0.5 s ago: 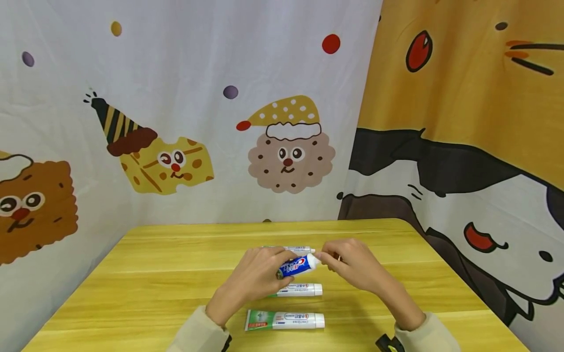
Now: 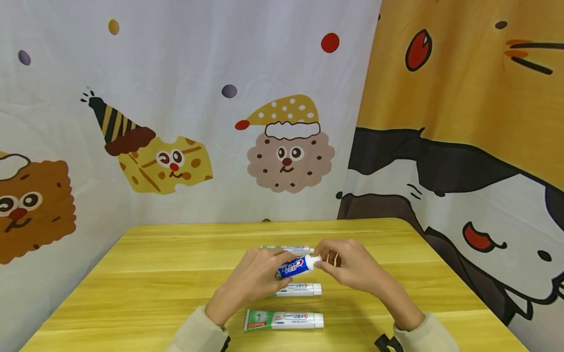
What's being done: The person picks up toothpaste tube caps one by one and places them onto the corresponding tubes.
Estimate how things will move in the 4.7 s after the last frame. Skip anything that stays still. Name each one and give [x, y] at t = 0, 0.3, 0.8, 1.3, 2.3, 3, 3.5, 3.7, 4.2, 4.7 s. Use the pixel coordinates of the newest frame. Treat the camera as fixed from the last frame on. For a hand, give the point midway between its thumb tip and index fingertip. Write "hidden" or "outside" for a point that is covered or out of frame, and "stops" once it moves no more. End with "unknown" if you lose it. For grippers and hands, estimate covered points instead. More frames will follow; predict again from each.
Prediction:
wide white toothpaste cap: hidden hidden hidden hidden hidden hidden [335, 257] [331, 253] [333, 244] [330, 239]
left hand: [296, 271] [297, 271] [297, 271] [299, 271] [288, 269] [290, 273] [295, 251] [293, 255] [286, 249] [285, 255]
right hand: [316, 264] [317, 262] [320, 264] [305, 271] [308, 264] [309, 271] [328, 250] [336, 253] [332, 244] [330, 242]

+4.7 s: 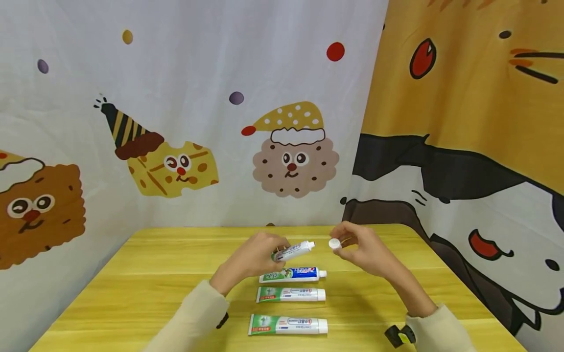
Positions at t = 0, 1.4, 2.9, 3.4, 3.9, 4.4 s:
white and green toothpaste tube: [289, 253] [294, 270] stops
wide white toothpaste cap: [335, 243] [324, 261] stops
left hand: [290, 259] [294, 274] stops
right hand: [334, 246] [325, 262] [327, 266] [329, 262] [327, 268] [326, 268]

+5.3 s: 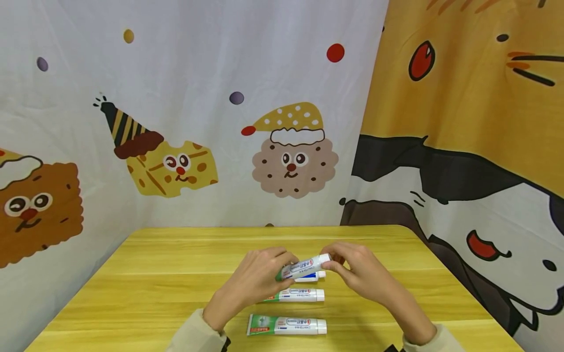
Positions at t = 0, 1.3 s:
white and green toothpaste tube: [296, 270] [292, 249]
wide white toothpaste cap: [325, 260] [316, 248]
left hand: [297, 274] [294, 252]
right hand: [323, 263] [313, 251]

